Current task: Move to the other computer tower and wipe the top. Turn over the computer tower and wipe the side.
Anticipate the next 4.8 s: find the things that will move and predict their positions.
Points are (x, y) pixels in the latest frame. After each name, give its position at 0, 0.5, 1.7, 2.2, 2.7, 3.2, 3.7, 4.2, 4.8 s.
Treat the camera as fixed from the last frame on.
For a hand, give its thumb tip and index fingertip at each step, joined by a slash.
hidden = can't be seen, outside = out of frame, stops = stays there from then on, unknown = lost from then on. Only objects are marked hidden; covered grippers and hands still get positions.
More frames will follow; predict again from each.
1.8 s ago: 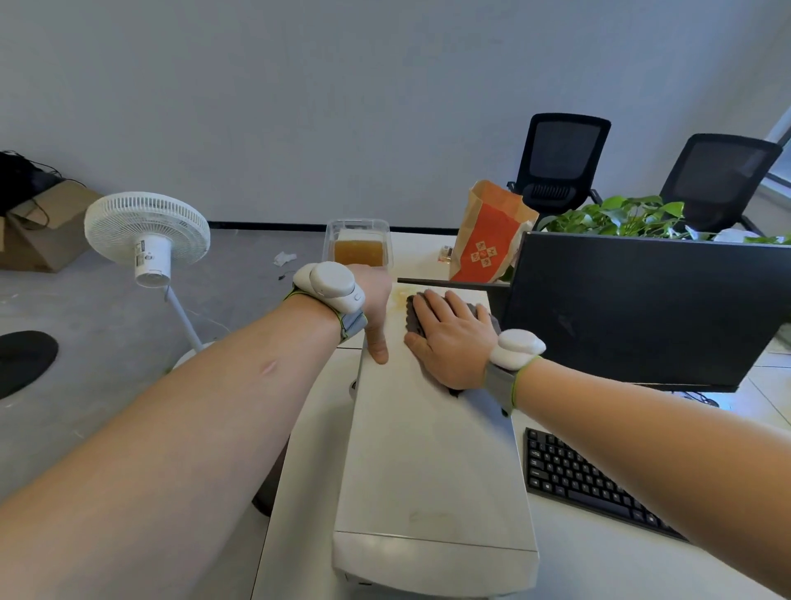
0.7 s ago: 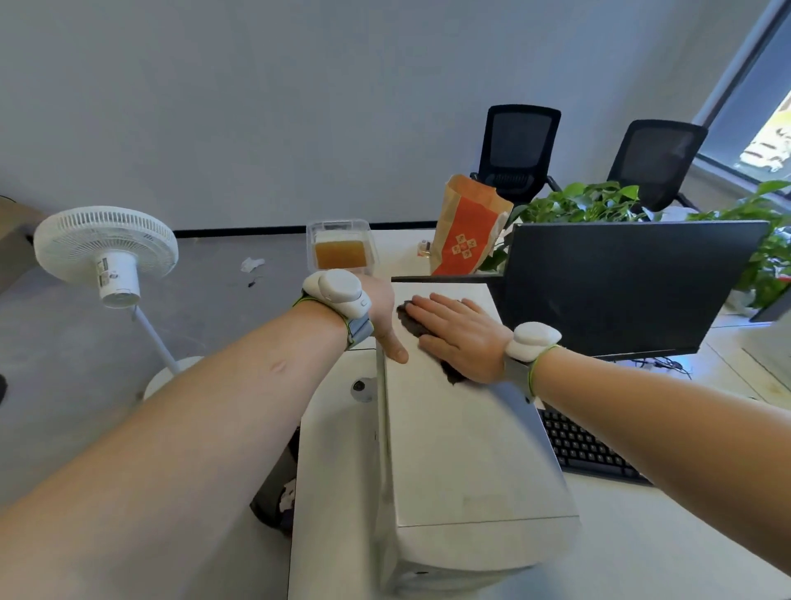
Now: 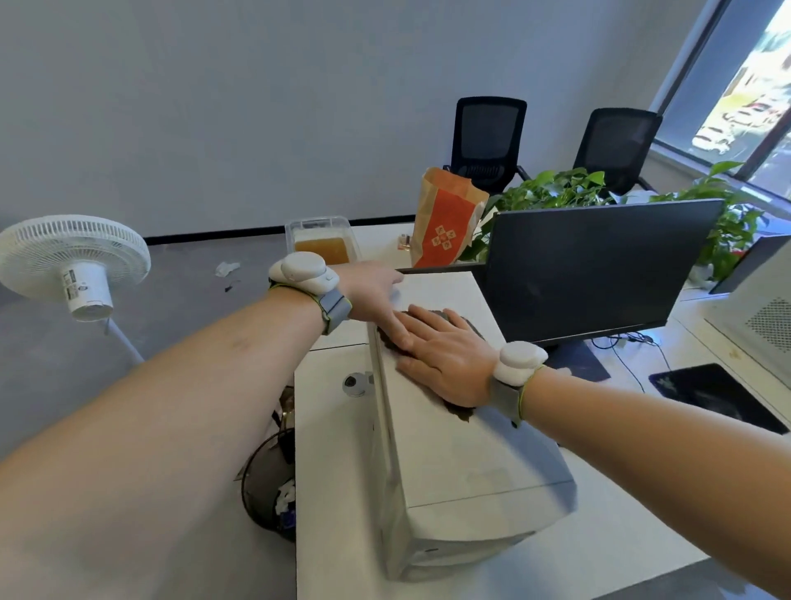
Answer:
dark grey cleaning cloth: (433, 361) (451, 334) (453, 380) (449, 440) (444, 344) (431, 286) (440, 330) (462, 350) (507, 446)
left hand: (413, 343)/(396, 279) (404, 339)/(377, 315) (403, 333)/(401, 322) (413, 331)/(405, 343) (399, 292)/(400, 277) (427, 364)/(401, 310) (422, 363)/(397, 262) (426, 363)/(411, 308) (490, 432)/(472, 401)
right hand: (398, 356)/(385, 319) (429, 326)/(414, 295) (412, 369)/(407, 327) (411, 433)/(398, 383) (404, 321)/(395, 299) (417, 268)/(420, 266) (415, 314)/(389, 302) (481, 347)/(450, 328) (526, 457)/(498, 419)

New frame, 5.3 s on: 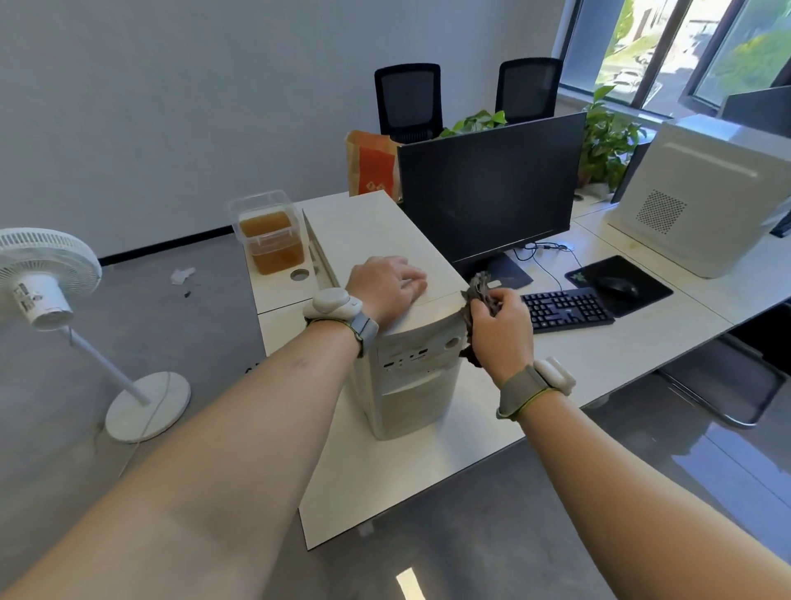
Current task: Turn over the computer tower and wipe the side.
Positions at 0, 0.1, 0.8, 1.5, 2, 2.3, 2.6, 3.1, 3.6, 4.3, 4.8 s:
dark grey cleaning cloth: (478, 312) (480, 327) (457, 342) (419, 372) (418, 369) (413, 378) (398, 377) (412, 378) (412, 372) (387, 378) (417, 371)
right hand: (471, 301)/(480, 294) (476, 310)/(478, 311) (457, 321)/(464, 322) (415, 344)/(416, 345) (417, 342)/(419, 341) (412, 356)/(414, 354) (391, 356)/(399, 349) (407, 358)/(413, 346) (415, 352)/(416, 343) (384, 364)/(383, 359) (417, 360)/(417, 353)

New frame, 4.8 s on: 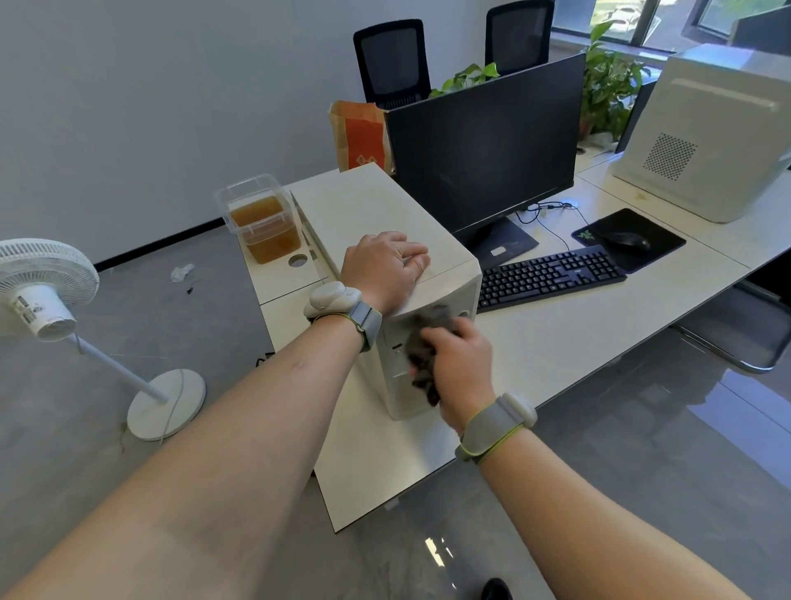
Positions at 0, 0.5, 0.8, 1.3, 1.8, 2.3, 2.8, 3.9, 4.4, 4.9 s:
dark grey cleaning cloth: (426, 350) (475, 345) (444, 359) (435, 349) (412, 376) (461, 358) (448, 352) (424, 366) (426, 351) (394, 353)
right hand: (426, 339)/(426, 331) (466, 347)/(467, 337) (441, 359)/(438, 355) (431, 349)/(429, 341) (414, 379)/(407, 369) (457, 362)/(455, 349) (437, 358)/(437, 341) (422, 369)/(420, 355) (421, 357)/(425, 343) (389, 354)/(391, 340)

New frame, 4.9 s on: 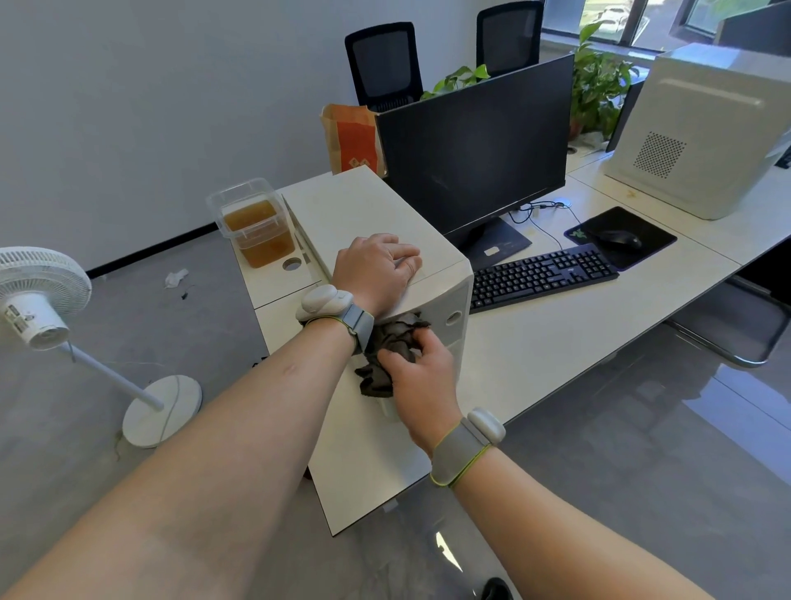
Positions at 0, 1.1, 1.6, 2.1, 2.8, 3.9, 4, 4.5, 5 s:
dark grey cleaning cloth: (388, 355) (416, 350) (378, 371) (469, 357) (457, 356) (401, 388) (409, 376) (415, 384) (436, 395)
right hand: (382, 356)/(385, 342) (402, 353)/(412, 345) (362, 379)/(375, 361) (455, 364)/(461, 348) (444, 367)/(447, 351) (392, 396)/(397, 382) (395, 384)/(403, 377) (413, 389)/(415, 383) (445, 391)/(443, 384)

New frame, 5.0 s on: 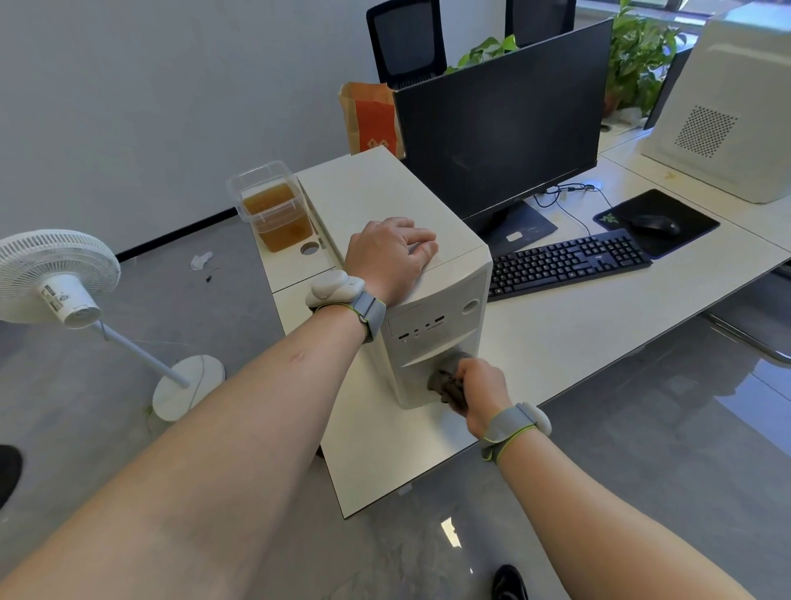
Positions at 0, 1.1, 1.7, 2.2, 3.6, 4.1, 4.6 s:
dark grey cleaning cloth: (450, 385) (472, 376) (474, 354) (460, 378) (466, 359) (457, 365) (436, 401)
left hand: (432, 239)/(433, 237) (462, 257)/(431, 218) (461, 257)/(431, 229) stops
right hand: (459, 381)/(458, 374) (468, 383)/(471, 373) (475, 370)/(472, 355) (447, 391)/(451, 382) (461, 366)/(463, 345) (451, 375)/(456, 364) (438, 398)/(447, 394)

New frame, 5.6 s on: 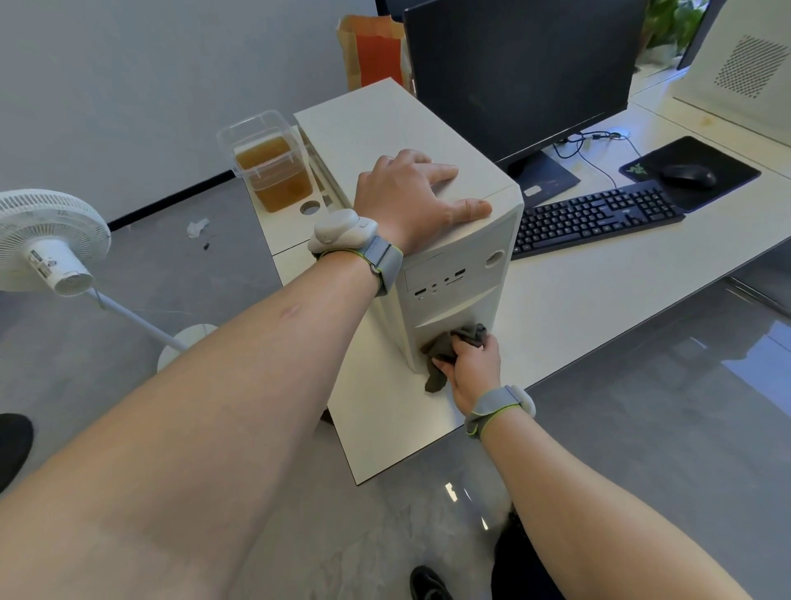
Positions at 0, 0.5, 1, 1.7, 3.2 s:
dark grey cleaning cloth: (450, 351) (437, 369) (413, 368) (405, 312) (484, 305)
right hand: (452, 344)/(464, 333) (439, 364)/(444, 357) (414, 364)/(432, 350) (416, 313)/(415, 303) (482, 325)/(485, 292)

